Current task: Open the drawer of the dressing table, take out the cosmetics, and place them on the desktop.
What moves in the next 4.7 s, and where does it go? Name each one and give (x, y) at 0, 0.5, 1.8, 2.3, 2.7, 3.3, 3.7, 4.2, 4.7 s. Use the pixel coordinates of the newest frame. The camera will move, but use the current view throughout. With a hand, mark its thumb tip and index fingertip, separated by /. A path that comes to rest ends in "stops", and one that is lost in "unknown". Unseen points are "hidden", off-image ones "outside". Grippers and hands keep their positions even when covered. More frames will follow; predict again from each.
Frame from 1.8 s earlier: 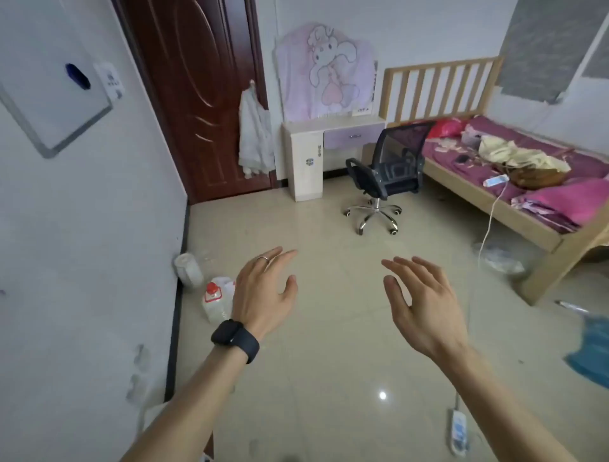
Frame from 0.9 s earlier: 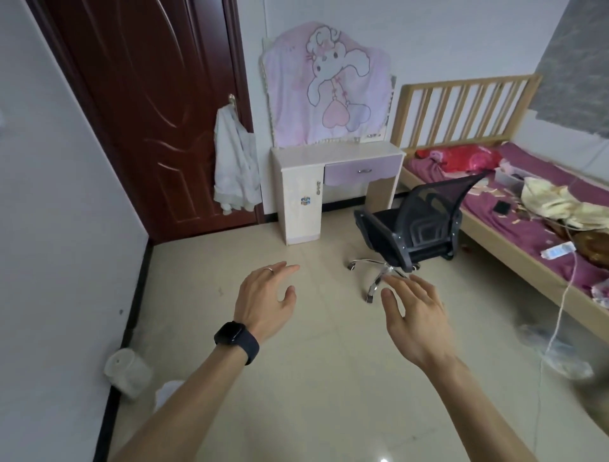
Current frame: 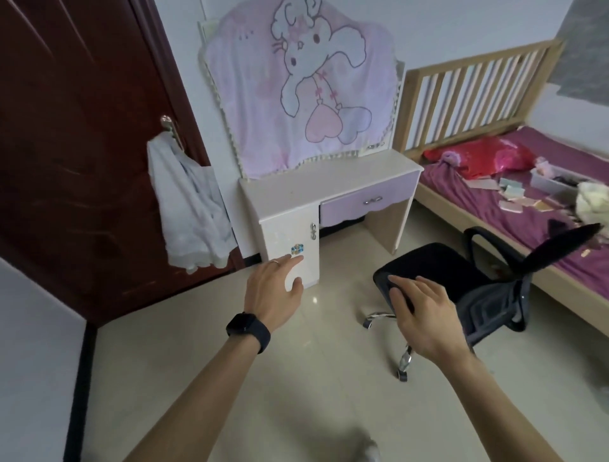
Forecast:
lilac dressing table drawer: (370, 200) (370, 200) (374, 195) (375, 194) (373, 202) (375, 203) (375, 206) stops
rectangular silver makeup palette: hidden hidden hidden hidden hidden (352, 183) (352, 183) (355, 196) (358, 187)
left hand: (297, 279)/(300, 258) (319, 197)/(321, 185) (341, 186)/(342, 181) (340, 188)/(341, 182) (341, 187)/(341, 181) (345, 189)/(341, 182) (344, 191)/(343, 184) (345, 214)/(359, 213) (354, 209)/(363, 204)
right hand: (397, 290)/(391, 279) (370, 193)/(367, 191) (367, 187)/(367, 201) (363, 185)/(370, 198) (367, 192)/(380, 206) (369, 199)/(373, 205) (373, 205)/(375, 210) (374, 207)/(378, 210) (377, 204)/(390, 206)

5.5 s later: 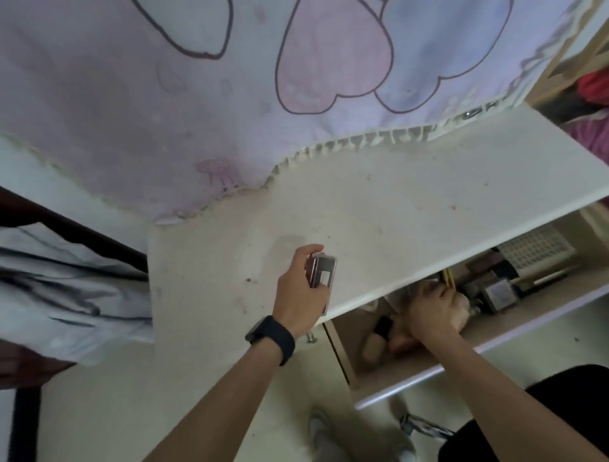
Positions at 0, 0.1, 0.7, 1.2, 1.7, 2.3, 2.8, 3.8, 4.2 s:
rectangular silver makeup palette: (323, 276) (313, 276) (216, 237) (178, 233) (180, 232) (179, 231) (182, 237) stops
square silver compact: (402, 300) (402, 300) (337, 309) (230, 219) stops
beige foundation bottle with round black cap: (377, 341) (377, 341) (377, 341) (377, 341) (377, 341) (377, 341) (377, 341) (383, 334) (334, 250)
rounded pink compact: (402, 339) (402, 339) (402, 339) (402, 339) (402, 339) (402, 339) (402, 339) (404, 343) (407, 320)
left hand: (315, 289)/(325, 250) (308, 289)/(314, 249) (214, 252)/(226, 222) (194, 238)/(204, 217) (194, 245)/(204, 227) (192, 253)/(204, 229) (365, 364)/(379, 344) (388, 349)/(373, 327) (351, 261)/(334, 246)
right hand: (421, 303)/(433, 294) (413, 301)/(431, 287) (318, 322)/(321, 278) (231, 233)/(228, 217) (230, 236)/(215, 212) (239, 243)/(222, 215) (414, 372)/(412, 355) (405, 345)/(401, 328) (408, 320)/(409, 305)

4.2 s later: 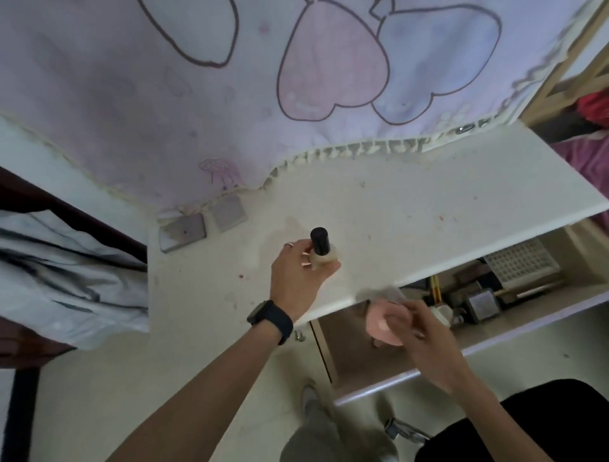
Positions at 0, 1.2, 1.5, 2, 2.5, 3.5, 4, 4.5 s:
beige foundation bottle with round black cap: (323, 251) (298, 162) stops
rounded pink compact: (386, 321) (332, 239) (315, 255) (277, 215) (267, 204) stops
cream oval bottle with clear cap: (442, 315) (442, 315) (442, 315) (442, 315) (442, 315) (442, 315) (428, 317) (424, 328)
peach cosmetic tube: (385, 323) (385, 323) (385, 323) (385, 323) (385, 323) (385, 323) (409, 327) (395, 324)
left hand: (337, 262)/(323, 247) (324, 222)/(320, 225) (313, 255)/(305, 252) (282, 232)/(272, 207) (264, 218)/(267, 196) (392, 335)/(402, 323) (388, 334)/(398, 331) (384, 335)/(384, 319)
right hand: (387, 322)/(390, 308) (332, 249)/(335, 233) (318, 271)/(317, 248) (317, 256)/(338, 226) (323, 253)/(345, 231) (437, 330)/(439, 319) (420, 324)/(444, 299) (425, 333)/(430, 314)

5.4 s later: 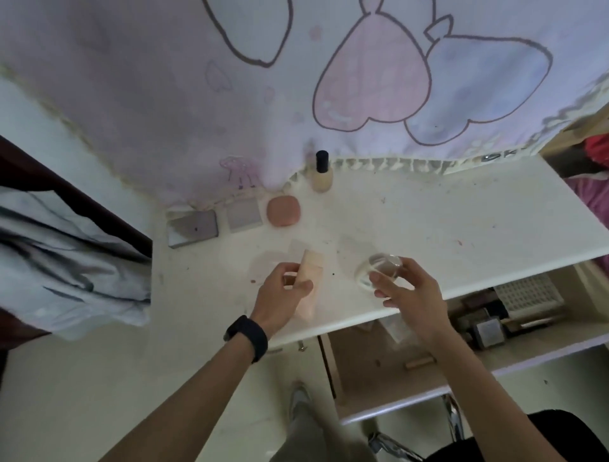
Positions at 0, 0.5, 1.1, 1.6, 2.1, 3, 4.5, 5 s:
cream oval bottle with clear cap: (379, 271) (325, 202) (326, 195) (330, 190) stops
peach cosmetic tube: (308, 283) (284, 251) (285, 235) (295, 224) (341, 216) (333, 211) stops
small clear eyeshadow palette: (397, 329) (397, 329) (397, 329) (397, 329) hidden hidden (407, 322) (427, 350)
small square labelled compact: (489, 333) (489, 333) (489, 333) (489, 333) (489, 333) (489, 333) (492, 332) (475, 323)
left hand: (310, 278)/(303, 267) (287, 247)/(283, 238) (283, 238)/(284, 231) (299, 226)/(290, 216) (341, 227)/(337, 217) (336, 228)/(327, 229) (399, 337)/(411, 328) (432, 370)/(424, 335)
right hand: (374, 275)/(380, 263) (321, 209)/(324, 193) (331, 206)/(330, 188) (346, 219)/(359, 184) (376, 266)/(383, 255) (378, 267)/(383, 257) (478, 344)/(485, 318) (465, 331)/(476, 311)

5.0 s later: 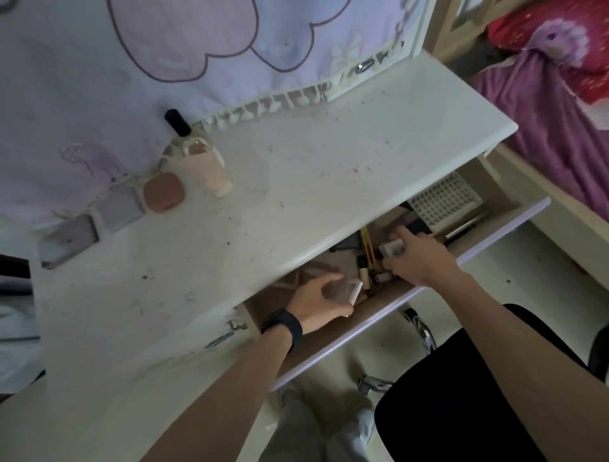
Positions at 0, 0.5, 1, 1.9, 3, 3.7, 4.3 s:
small clear eyeshadow palette: (343, 291) (201, 312) (39, 303) (43, 300) stops
small square labelled compact: (393, 249) (283, 289) (112, 282) (97, 271) stops
orange-brown eyeshadow palette: (287, 280) hidden hidden hidden (278, 287) (320, 299) (298, 330)
dark nine-pan eyeshadow palette: (346, 243) (346, 243) (346, 243) (346, 243) (346, 243) (346, 243) (340, 254)
left hand: (352, 309)/(345, 277) (200, 326)/(231, 291) (62, 319)/(71, 285) (61, 312)/(37, 289) (308, 309)/(301, 274) (328, 308)/(310, 283) (310, 333)/(300, 301)
right hand: (382, 260)/(393, 236) (280, 288)/(285, 293) (108, 300)/(114, 265) (109, 283)/(97, 266) (353, 323)/(353, 321) (358, 300)/(361, 297) (335, 264)/(362, 247)

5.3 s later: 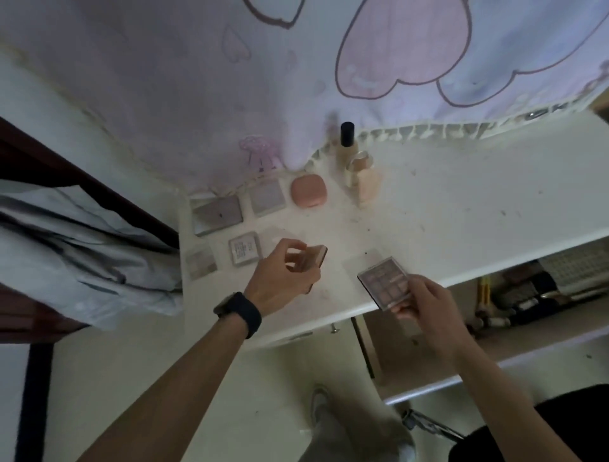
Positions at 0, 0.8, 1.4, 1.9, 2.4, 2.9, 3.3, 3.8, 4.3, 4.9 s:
orange-brown eyeshadow palette: (311, 261) (279, 242) (287, 260) (287, 242) (285, 241) (278, 243) stops
dark nine-pan eyeshadow palette: (385, 283) (326, 236) (329, 238) (328, 231) (324, 228) stops
brown bottle with square black cap: (525, 291) (525, 291) (525, 291) (525, 291) (525, 291) (525, 291) (525, 291) (531, 286) (542, 299) (475, 242)
left hand: (318, 264)/(309, 249) (270, 229)/(271, 237) (293, 273)/(281, 251) (292, 264)/(288, 245) (292, 264)/(288, 244) (382, 326)/(395, 301) (497, 332)/(498, 313) (513, 301)/(518, 281) (547, 331)/(537, 306) (485, 270)/(470, 241)
right hand: (410, 285)/(390, 285) (338, 228)/(348, 242) (340, 243)/(350, 240) (342, 255)/(338, 236) (341, 245)/(334, 227) (447, 331)/(439, 314) (563, 346)/(553, 338) (568, 344)/(556, 335) (571, 342)/(560, 336) (566, 273)/outside

